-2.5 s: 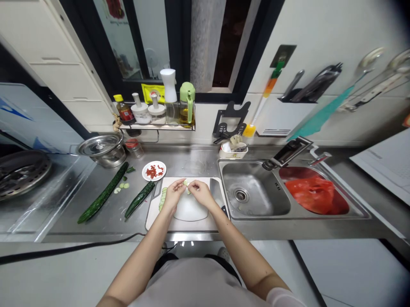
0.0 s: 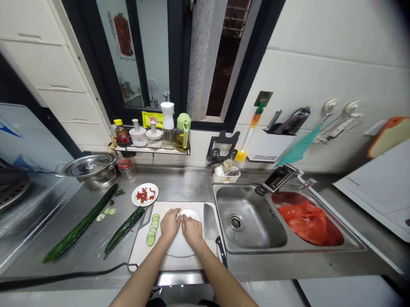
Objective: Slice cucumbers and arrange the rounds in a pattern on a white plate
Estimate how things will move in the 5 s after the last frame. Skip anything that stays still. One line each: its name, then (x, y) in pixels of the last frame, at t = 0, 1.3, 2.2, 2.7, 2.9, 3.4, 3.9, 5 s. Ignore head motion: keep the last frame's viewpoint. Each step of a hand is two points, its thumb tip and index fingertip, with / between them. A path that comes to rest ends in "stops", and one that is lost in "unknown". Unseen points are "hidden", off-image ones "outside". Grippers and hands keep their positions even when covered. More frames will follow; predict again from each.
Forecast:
thin cucumber slice: hidden (150, 240) (150, 240) (151, 239) (150, 239) (172, 241) (171, 239) (170, 225)
left hand: (179, 215)/(180, 210) (149, 238)/(147, 234) (151, 238)/(146, 237) (148, 238)/(149, 235) (148, 237)/(149, 234) (154, 231)/(157, 228) (148, 230)/(149, 226) (166, 217)/(169, 224)
right hand: (184, 219)/(184, 216) (193, 235)/(190, 235) (193, 233)/(190, 233) (194, 233)/(190, 233) (194, 235)/(190, 234) (175, 239)/(172, 235) (173, 240)/(173, 234) (174, 222)/(171, 220)

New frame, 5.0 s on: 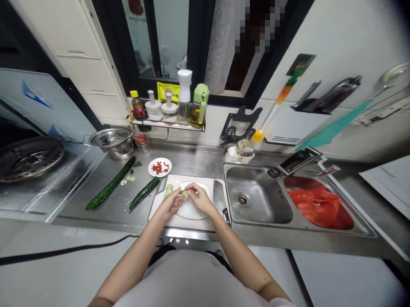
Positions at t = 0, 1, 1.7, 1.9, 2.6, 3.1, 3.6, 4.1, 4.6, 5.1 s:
thin cucumber slice: (184, 194) (185, 190) (187, 191) (188, 193) (192, 186) stops
left hand: (181, 186)/(184, 193) (186, 189)/(182, 182) (187, 191)/(186, 185) (187, 192)/(185, 190) (187, 188)/(188, 187) (187, 188)/(189, 187) (192, 186)/(191, 187) stops
right hand: (188, 191)/(185, 189) (189, 191)/(189, 194) (190, 192)/(191, 195) (192, 193)/(193, 195) (197, 186)/(197, 185) (197, 186)/(197, 185) (197, 186)/(197, 184) (197, 188)/(198, 188) (196, 189)/(197, 188) (196, 189)/(194, 185)

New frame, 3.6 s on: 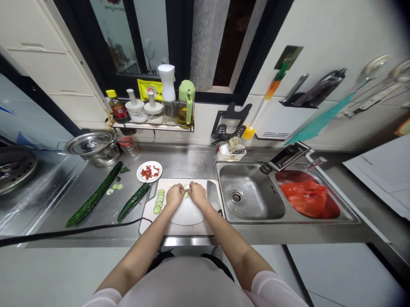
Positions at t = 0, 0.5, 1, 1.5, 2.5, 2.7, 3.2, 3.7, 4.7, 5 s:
left hand: (184, 190)/(183, 190) (184, 190)/(183, 190) (183, 190)/(183, 191) (183, 190)/(183, 191) (183, 190)/(182, 190) (183, 191)/(182, 191) (167, 205)/(167, 204) (152, 212)/(152, 210) (156, 211)/(152, 209) (156, 210)/(154, 210)
right hand: (189, 189)/(190, 187) (190, 192)/(191, 191) (189, 192)/(190, 191) (188, 192)/(186, 188) (192, 196)/(191, 190) (191, 198)/(190, 192) (191, 209)/(189, 205) (192, 213)/(190, 210) stops

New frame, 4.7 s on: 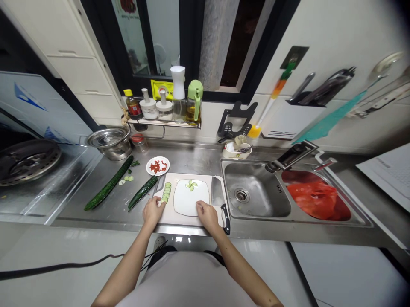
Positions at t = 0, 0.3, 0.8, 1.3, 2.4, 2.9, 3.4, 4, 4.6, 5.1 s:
thin cucumber slice: (164, 200) (165, 200) (181, 192) (188, 188) (192, 186) (196, 188) (199, 195) (201, 198) stops
left hand: (164, 202)/(160, 200) (164, 201)/(162, 200) (178, 190)/(176, 189) (186, 183)/(185, 184) (194, 184)/(190, 176) (196, 188)/(195, 183) unknown
right hand: (199, 205)/(196, 203) (198, 204)/(196, 202) (188, 190)/(186, 187) (191, 186)/(190, 188) (194, 186)/(194, 191) (199, 190)/(198, 194) (202, 199)/(202, 200) stops

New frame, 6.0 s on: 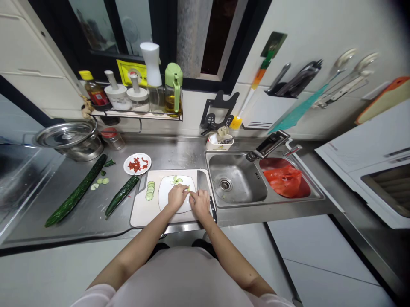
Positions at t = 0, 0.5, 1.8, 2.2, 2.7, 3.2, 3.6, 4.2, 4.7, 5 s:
thin cucumber slice: hidden hidden (149, 196) (149, 195) (149, 195) (156, 187) (165, 184) (168, 180) stops
left hand: (188, 190)/(188, 188) (187, 190)/(188, 187) (145, 203)/(144, 201) (147, 197)/(142, 196) (148, 196)/(146, 196) (155, 187)/(151, 187) (162, 182)/(161, 182) (167, 181)/(165, 174) (168, 181)/(162, 170) (169, 180)/(163, 169)
right hand: (191, 196)/(190, 193) (191, 196)/(190, 193) (192, 201)/(189, 198) (187, 203)/(184, 201) (185, 204)/(182, 201) (176, 189)/(174, 185) (170, 180)/(169, 182) (172, 181)/(172, 184) stops

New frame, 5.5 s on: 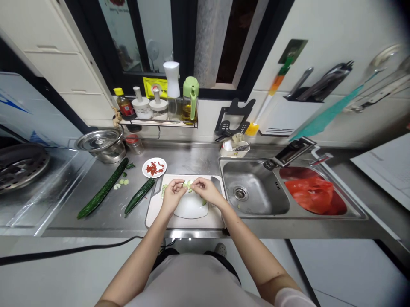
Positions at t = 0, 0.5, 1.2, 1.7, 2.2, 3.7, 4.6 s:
thin cucumber slice: (188, 187) (199, 195) (202, 196) stops
left hand: (188, 187)/(184, 181) (198, 195)/(194, 193) (198, 200)/(198, 198) (201, 198)/(201, 198) stops
right hand: (191, 186)/(193, 187) (203, 193)/(203, 193) (205, 196)/(205, 195) (203, 196)/(205, 194) (204, 195)/(204, 194) (206, 198)/(208, 198) (205, 193)/(207, 193)

